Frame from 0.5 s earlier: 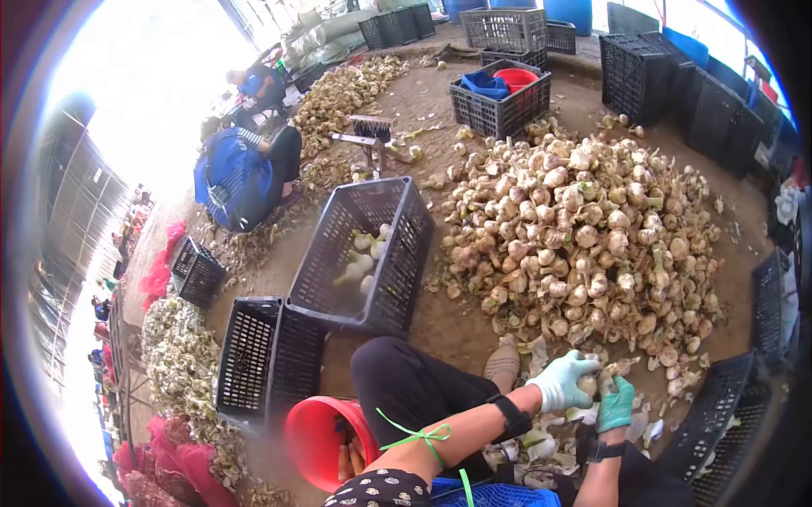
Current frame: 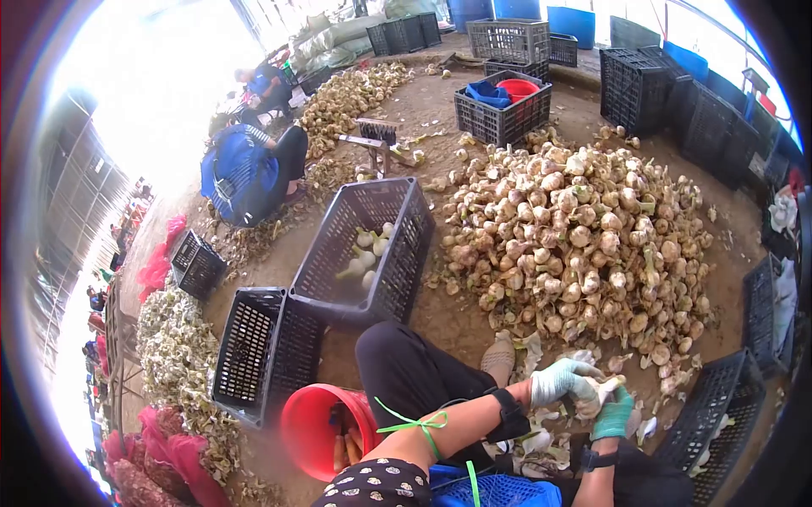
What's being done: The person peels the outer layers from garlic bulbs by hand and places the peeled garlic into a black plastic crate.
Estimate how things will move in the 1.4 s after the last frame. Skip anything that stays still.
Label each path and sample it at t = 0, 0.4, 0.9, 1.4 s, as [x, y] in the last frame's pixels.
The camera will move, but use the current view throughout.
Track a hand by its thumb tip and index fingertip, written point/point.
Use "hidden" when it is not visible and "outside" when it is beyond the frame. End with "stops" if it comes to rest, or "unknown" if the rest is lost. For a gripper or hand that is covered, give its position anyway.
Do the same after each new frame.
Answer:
right hand: [614, 382]/[607, 380] [599, 390]/[596, 390] [609, 385]/[606, 383] [600, 393]/[599, 392]

